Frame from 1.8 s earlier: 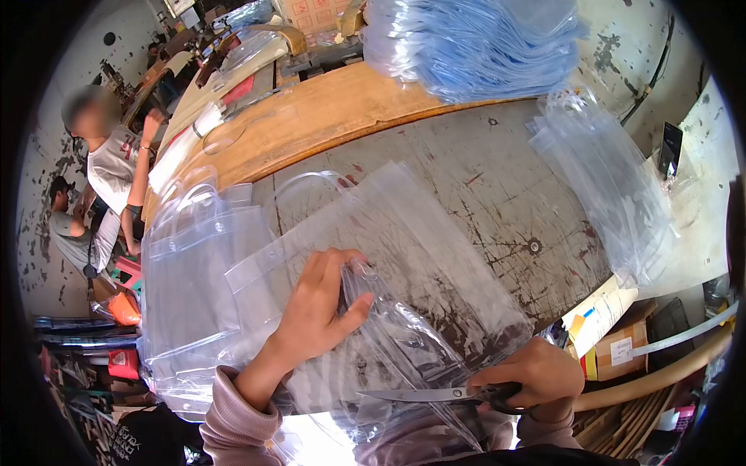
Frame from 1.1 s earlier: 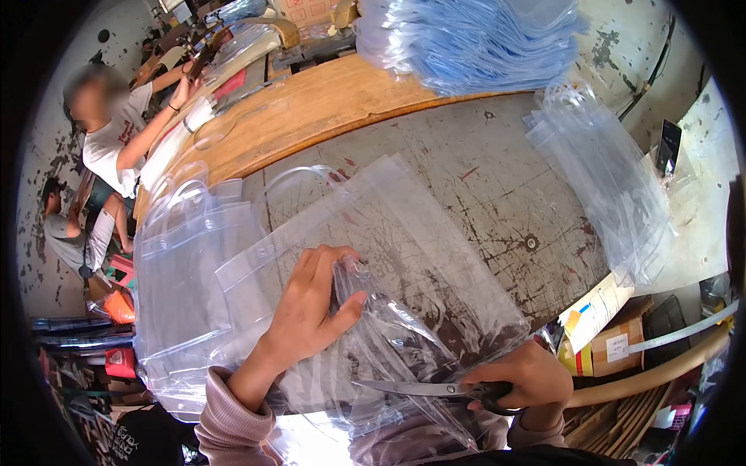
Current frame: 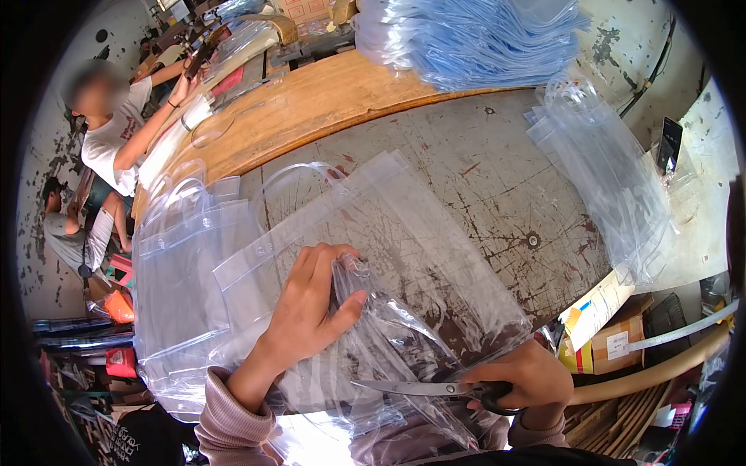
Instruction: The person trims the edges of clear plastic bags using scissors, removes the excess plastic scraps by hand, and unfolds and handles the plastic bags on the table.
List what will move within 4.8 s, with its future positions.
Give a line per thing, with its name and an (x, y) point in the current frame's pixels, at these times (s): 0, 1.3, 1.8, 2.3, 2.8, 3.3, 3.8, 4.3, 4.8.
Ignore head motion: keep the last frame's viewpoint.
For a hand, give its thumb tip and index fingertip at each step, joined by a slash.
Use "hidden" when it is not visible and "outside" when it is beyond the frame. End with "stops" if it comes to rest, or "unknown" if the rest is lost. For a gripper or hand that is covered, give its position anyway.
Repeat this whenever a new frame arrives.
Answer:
black-handled scissors: (450, 389) (531, 387) (503, 412) (513, 409) (516, 424) (497, 403) (495, 397) (492, 393) (489, 391)
clear plastic bag with handles: (361, 375) (347, 383) (355, 373) (374, 363) (370, 365) (360, 359) stops
left hand: (361, 298)/(350, 257) (327, 293)/(324, 229) (354, 279)/(352, 232) (356, 273)/(363, 229) (358, 270)/(364, 227) (367, 270)/(366, 231) (370, 268)/(369, 227) stops
right hand: (483, 402)/(465, 381) (523, 447)/(507, 379) (494, 461)/(489, 420) (510, 458)/(499, 415) (523, 465)/(513, 430) (482, 447)/(483, 402) (485, 446)/(487, 403) (485, 442)/(487, 401) (479, 441)/(485, 402)

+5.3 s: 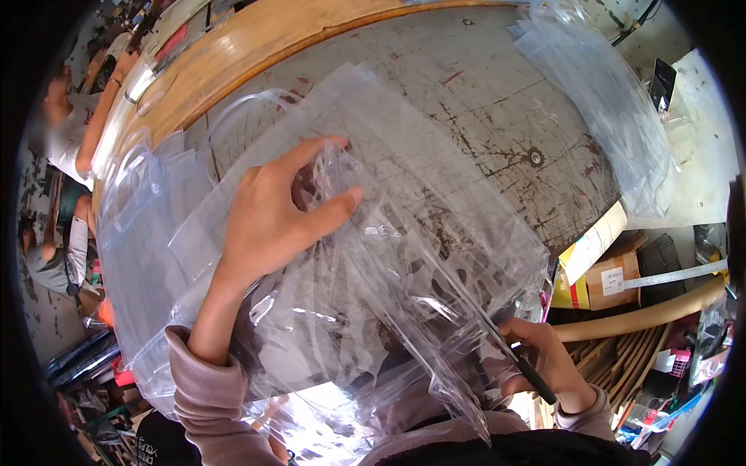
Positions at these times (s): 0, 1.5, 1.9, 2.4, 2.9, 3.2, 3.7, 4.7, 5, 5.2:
black-handled scissors: (499, 339) (491, 343) (490, 340) (488, 345) (488, 343) (479, 338) (477, 338) (489, 345) stops
clear plastic bag with handles: (343, 324) (345, 328) (342, 327) (344, 329) (346, 330) (340, 333) (340, 336) (339, 344) stops
left hand: (342, 198)/(333, 152) (352, 203)/(334, 151) (352, 205)/(333, 155) (355, 212)/(336, 160) (357, 211)/(337, 157) (360, 213)/(339, 157) (359, 212)/(337, 157) (362, 214)/(335, 158) (371, 223)/(342, 163) (370, 223)/(341, 161)
right hand: (493, 398)/(494, 346) (484, 402)/(483, 347) (480, 403)/(485, 354) (475, 401)/(478, 353) (479, 397)/(478, 356) (472, 395)/(470, 354) (473, 397)/(474, 350) (482, 402)/(478, 352) (467, 404)/(473, 349) (470, 402)/(473, 347)

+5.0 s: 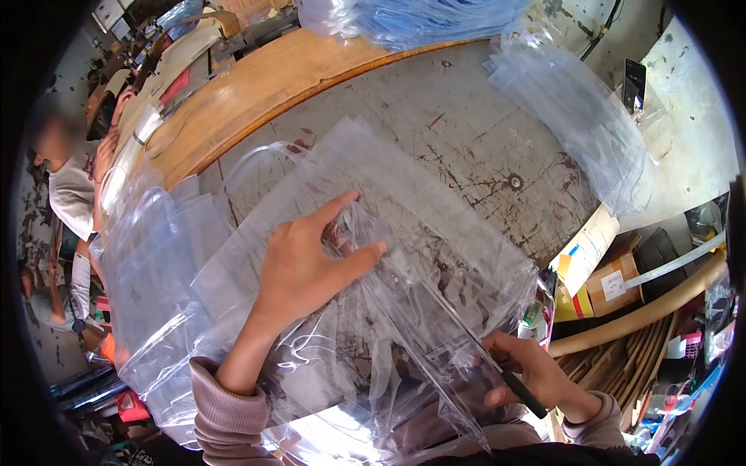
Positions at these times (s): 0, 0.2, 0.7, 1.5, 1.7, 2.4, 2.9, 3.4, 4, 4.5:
black-handled scissors: (487, 353) (487, 352) (489, 353) (484, 350) (484, 350) (482, 351) (481, 352) (480, 354) (487, 356) (532, 172)
left hand: (377, 254)/(348, 204) (376, 253)/(347, 203) (376, 253)/(346, 203) (382, 255)/(346, 201) (381, 254)/(345, 200) (384, 260)/(346, 203) (381, 266)/(352, 204) (384, 270)/(355, 208) (386, 271)/(354, 210) (376, 274)/(353, 206)
right hand: (478, 406)/(478, 359) (480, 404)/(477, 357) (486, 405)/(485, 360) (482, 404)/(480, 365) (481, 403)/(479, 364) (479, 401)/(479, 365) (475, 402)/(479, 361) (474, 404)/(475, 357) (485, 407)/(481, 357) (542, 216)/(549, 169)

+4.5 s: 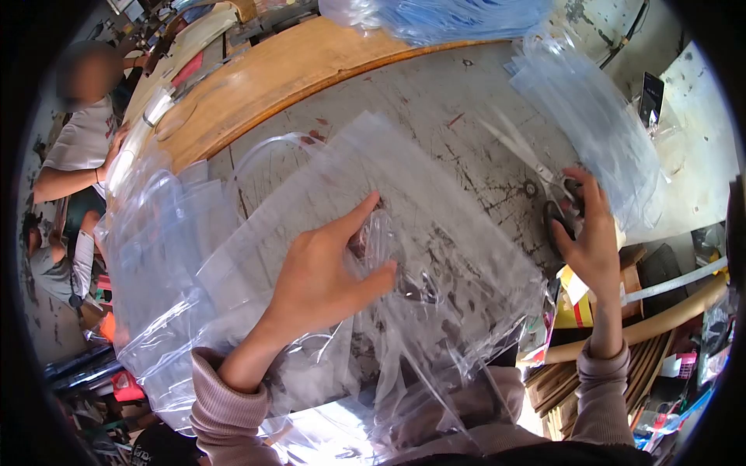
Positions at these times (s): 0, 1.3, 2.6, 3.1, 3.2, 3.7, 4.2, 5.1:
clear plastic bag with handles: (356, 367) (359, 390) (341, 364) (337, 369) (340, 388) (385, 410) (409, 413) (382, 276)
thin clear plastic scrap: hidden (483, 334) (613, 202) hidden hidden hidden hidden hidden
left hand: (387, 273)/(367, 202) (397, 275)/(418, 210) (452, 380)/(480, 362) (465, 380)/(488, 367) (444, 331)/(455, 312) (411, 330)/(424, 304) (406, 329)/(413, 314) (475, 359)/(477, 340)
right hand: (554, 225)/(566, 179) (489, 346)/(486, 334) (614, 217)/(601, 188) (463, 334)/(462, 301) (459, 335)/(461, 315) (484, 337)/(498, 332) (495, 353)/(496, 340) (562, 208)/(571, 182)

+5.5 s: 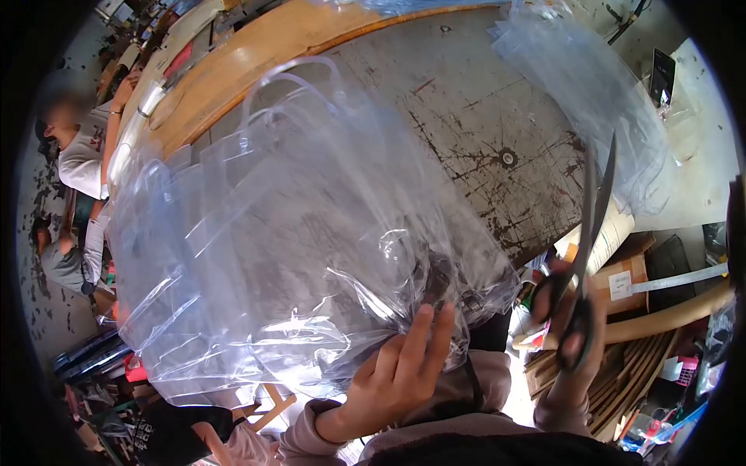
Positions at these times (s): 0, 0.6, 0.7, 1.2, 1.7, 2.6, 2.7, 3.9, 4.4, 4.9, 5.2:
black-handled scissors: (582, 259) (494, 350) (496, 351) (498, 357) (496, 351) (495, 350) (494, 346) (492, 341) (486, 341) (503, 349) (512, 338)
clear plastic bag with handles: (329, 239) (345, 231) (345, 231) (342, 231) (342, 231) (322, 237) (323, 238) (321, 240) (324, 241) (336, 235) (338, 232)
left hand: (405, 340)/(439, 310) (452, 337)/(445, 332) (442, 331)/(444, 333) (444, 329)/(450, 329) (446, 327)/(450, 328) (456, 333)/(451, 328) (455, 332)/(452, 329) (457, 336)/(462, 326) (462, 341)/(465, 312) (482, 342)/(465, 330) (469, 335)/(472, 321)
right hand: (564, 323)/(557, 268) (465, 409)/(494, 352) (470, 415)/(489, 358) (476, 410)/(485, 364) (475, 412)/(486, 360) (491, 402)/(485, 357) (489, 401)/(486, 356) (492, 393)/(471, 346) (487, 393)/(476, 345) (489, 398)/(492, 363) (490, 392)/(498, 351)

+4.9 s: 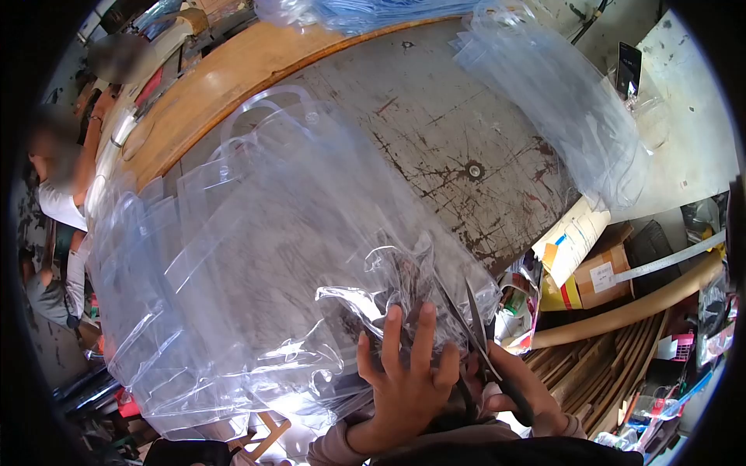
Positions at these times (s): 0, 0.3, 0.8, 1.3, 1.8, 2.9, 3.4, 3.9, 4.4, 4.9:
black-handled scissors: (486, 359) (494, 347) (412, 304) (453, 294) (507, 259) (480, 262) (459, 275) (504, 272) (508, 275) (499, 331)
clear plastic bag with handles: (309, 262) (310, 259) (285, 259) (306, 252) (322, 249) (318, 258) (297, 270) (295, 272) (303, 264) (316, 252)
left hand: (465, 353)/(445, 344) (450, 348)/(451, 335) (416, 367)/(404, 344) (450, 341)/(431, 323) (469, 348)/(440, 287) (448, 295)/(428, 236) (424, 287)/(386, 255) (460, 353)/(430, 285) (456, 364)/(461, 347) (466, 331)/(469, 319)
right hand: (478, 407)/(478, 373) (478, 402)/(482, 360) (407, 362)/(413, 307) (437, 340)/(448, 306) (475, 303)/(492, 260) (470, 314)/(481, 278) (454, 332)/(469, 287) (466, 330)/(479, 276) (471, 327)/(478, 275) (471, 386)/(501, 324)

